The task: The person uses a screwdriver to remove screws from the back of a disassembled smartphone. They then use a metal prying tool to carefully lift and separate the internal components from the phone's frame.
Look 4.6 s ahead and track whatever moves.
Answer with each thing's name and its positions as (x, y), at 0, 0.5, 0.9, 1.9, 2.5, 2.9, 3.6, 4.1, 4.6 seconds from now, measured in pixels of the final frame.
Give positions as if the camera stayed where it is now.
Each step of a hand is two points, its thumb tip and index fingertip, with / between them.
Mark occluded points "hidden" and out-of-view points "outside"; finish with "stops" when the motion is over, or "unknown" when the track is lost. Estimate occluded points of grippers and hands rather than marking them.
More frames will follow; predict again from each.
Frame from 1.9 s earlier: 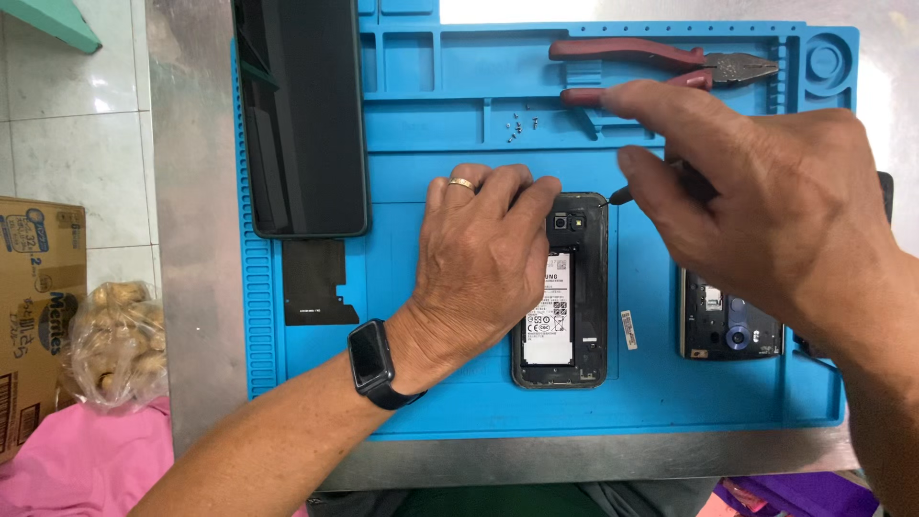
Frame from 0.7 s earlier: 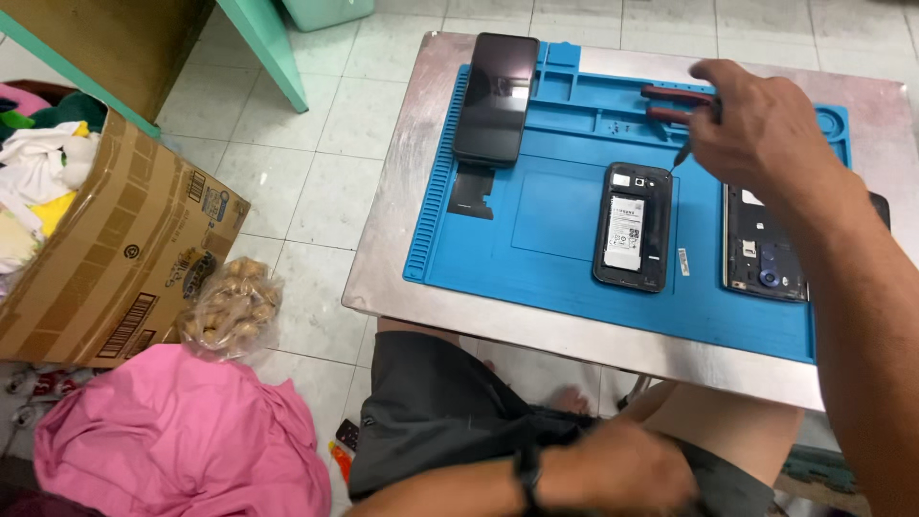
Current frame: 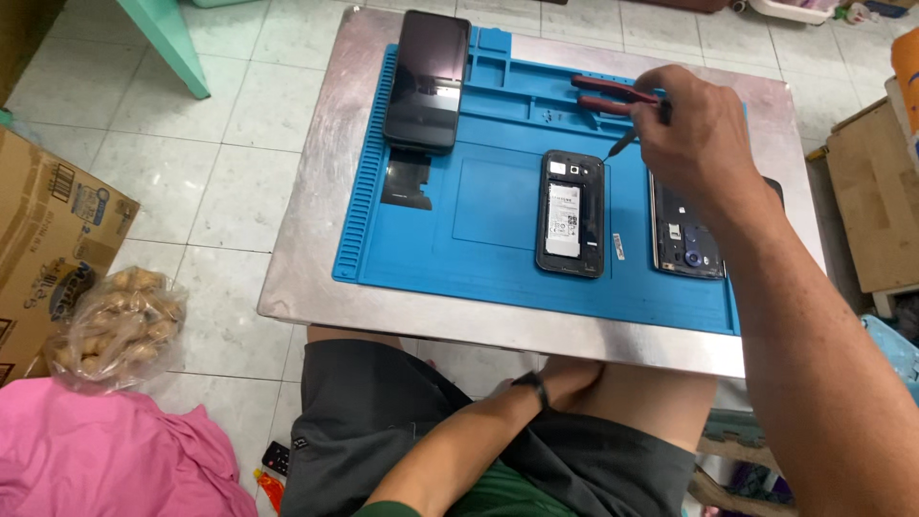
left hand: (599, 365)/(576, 377) (611, 343)/(614, 346) (577, 364)/(596, 379) (560, 176)/(571, 139) (563, 164)/(567, 134) (559, 180)/(569, 142) (560, 176)/(568, 139) (561, 172)/(569, 128) (560, 168)/(569, 126)
right hand: (638, 103)/(640, 85) (636, 94)/(635, 79) (650, 98)/(642, 80) (624, 118)/(607, 85) (625, 132)/(625, 116) (642, 113)/(627, 104) (626, 129)/(622, 121) (664, 137)/(661, 105) (629, 127)/(636, 115)

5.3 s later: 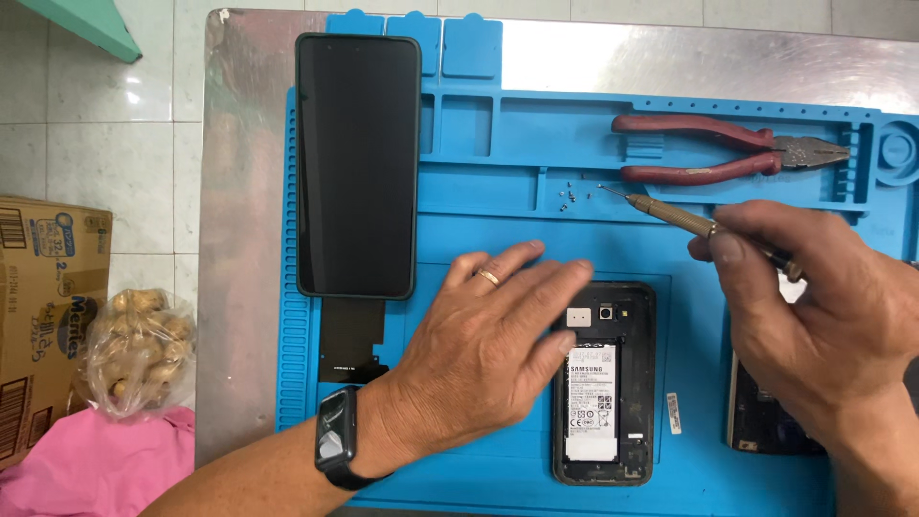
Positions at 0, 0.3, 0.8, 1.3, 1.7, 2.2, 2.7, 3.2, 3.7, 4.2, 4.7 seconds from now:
gold precision screwdriver: (704, 227) (717, 213) (743, 203) (746, 204) (742, 210) (746, 211) (747, 217) (746, 220) (751, 222) (752, 223) (773, 224)
left hand: (571, 335)/(581, 266) (564, 298)/(550, 222) (621, 188)/(604, 159) (549, 194)/(557, 226) (594, 207)/(623, 155) (615, 208)/(623, 196) (614, 204)/(619, 203) (614, 204)/(619, 207) (616, 206)/(625, 206) (616, 206)/(626, 206) (624, 212)/(635, 211)
right hand: (721, 235)/(728, 210) (747, 208)/(742, 191) (791, 187)/(760, 187) (793, 186)/(766, 180) (797, 186)/(771, 173) (796, 184)/(770, 173) (796, 193)/(779, 189) (792, 197)/(777, 195) (797, 196)/(781, 194) (797, 196)/(779, 191) (793, 208)/(812, 159)

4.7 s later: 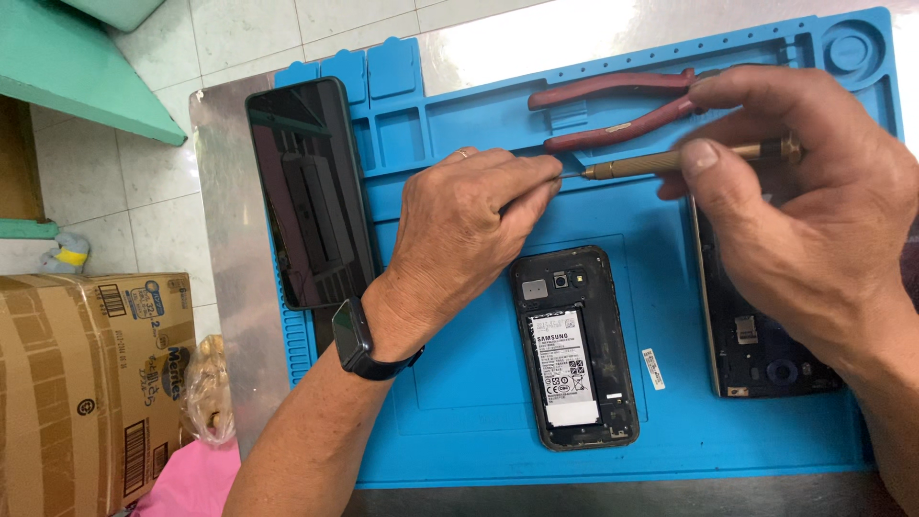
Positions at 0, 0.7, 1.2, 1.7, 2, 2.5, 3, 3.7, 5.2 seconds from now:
gold precision screwdriver: (678, 161) (687, 198) (642, 293) (620, 282) (619, 283) (608, 282) hidden hidden hidden
left hand: (549, 181)/(559, 178) (491, 209)/(486, 163) (571, 385)/(554, 339) (545, 357)/(548, 336) (551, 359)/(548, 336) (547, 357)/(548, 335) (537, 354)/(542, 340) (506, 356)/(523, 352) (543, 375)/(550, 322)
right hand: (689, 140)/(697, 88) (728, 173)/(733, 107) (657, 294)/(645, 259) (639, 289)/(636, 240) (626, 285)/(622, 248) (623, 292)/(618, 235) (543, 300)/(569, 260) (528, 270)/(480, 253) (552, 270)/(483, 233)

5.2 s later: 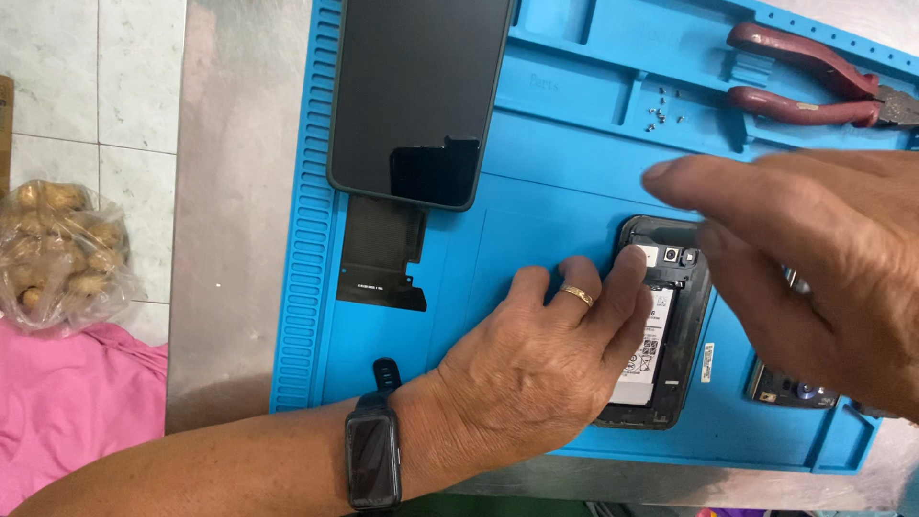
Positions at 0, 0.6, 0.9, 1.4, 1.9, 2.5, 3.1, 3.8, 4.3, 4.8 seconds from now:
gold precision screwdriver: hidden (712, 238) (708, 232) (707, 241) (730, 231) (754, 236) (754, 228) (726, 231) (708, 202) (754, 203)
left hand: (624, 347)/(645, 291) (619, 350)/(650, 289) (617, 349)/(656, 293) (606, 342)/(645, 296) (608, 357)/(648, 301) (661, 445)/(649, 407) (649, 465)/(655, 405) (648, 455)/(660, 402) (572, 241)/(572, 235) (625, 222)/(556, 267)
right hand: (709, 236)/(652, 163) (716, 245)/(660, 157) (713, 236)/(668, 138) (699, 234)/(680, 157) (702, 242)/(711, 117) (778, 211)/(771, 163) (754, 213)/(763, 120) (732, 232)/(681, 147) (671, 171)/(685, 96) (787, 185)/(822, 187)

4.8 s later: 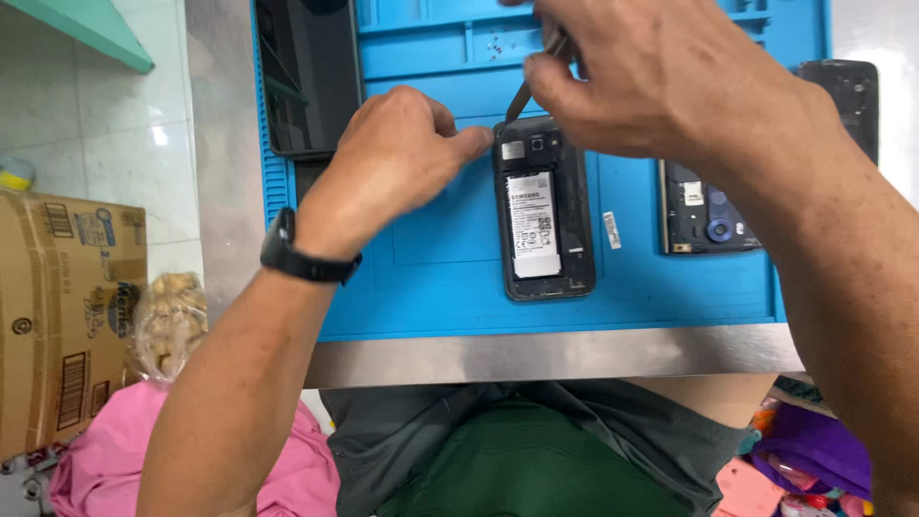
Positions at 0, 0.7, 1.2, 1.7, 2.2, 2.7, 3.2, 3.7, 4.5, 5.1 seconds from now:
gold precision screwdriver: (540, 75) hidden hidden hidden (510, 92) (501, 95) (501, 94) (518, 82) (588, 90) (650, 107)
left hand: (490, 131)/(435, 171) (511, 142)/(438, 157) (478, 164)/(448, 187) (449, 163)/(421, 175) (456, 158)/(431, 180) (455, 158)/(422, 176) (460, 160)/(436, 182) (460, 146)/(467, 139) (477, 139)/(488, 113) (498, 164)/(497, 120)
right hand: (553, 53)/(575, 45) (464, 54)/(454, 50) (495, 77)/(463, 16) (490, 82)/(448, 35) (513, 88)/(450, 36) (511, 76)/(457, 35) (494, 62)/(470, 40) (490, 89)/(483, 24) (619, 44)/outside (680, 77)/(682, 13)

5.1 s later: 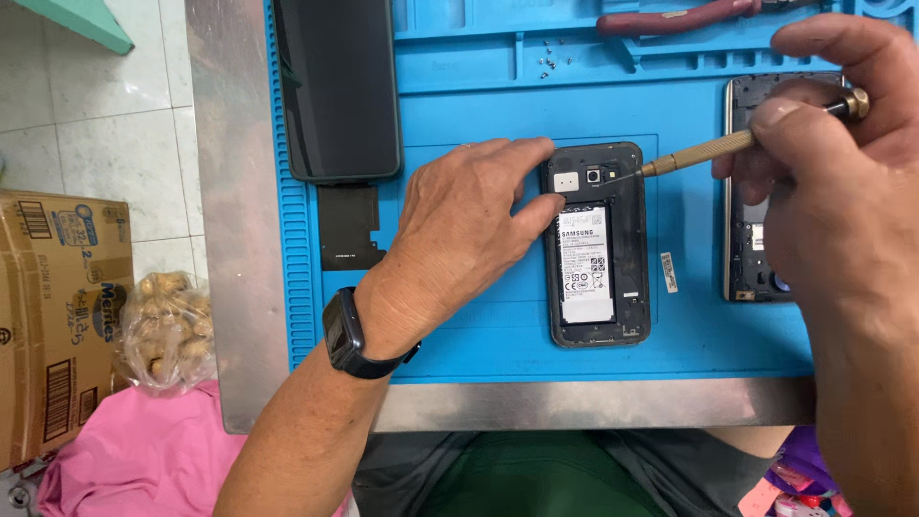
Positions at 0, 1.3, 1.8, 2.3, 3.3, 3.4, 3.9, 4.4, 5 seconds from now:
gold precision screwdriver: (732, 142) (679, 136) (679, 129) (697, 128) (697, 134) (697, 134) (691, 138) (629, 130) (643, 125)
left hand: (550, 197)/(548, 145) (554, 202)/(545, 152) (573, 193)/(553, 149) (573, 191)/(557, 154) (573, 191)/(563, 156) (571, 190)/(562, 157) (570, 191)/(561, 154) (571, 194)/(563, 152) (570, 187)/(559, 170)
right hand: (774, 113)/(785, 40) (704, 109)/(715, 39) (698, 82)/(693, 42) (733, 107)/(735, 55) (728, 101)/(727, 63) (732, 99)/(724, 61) (714, 111)/(713, 58) (607, 129)/(593, 55) (599, 111)/(571, 51)

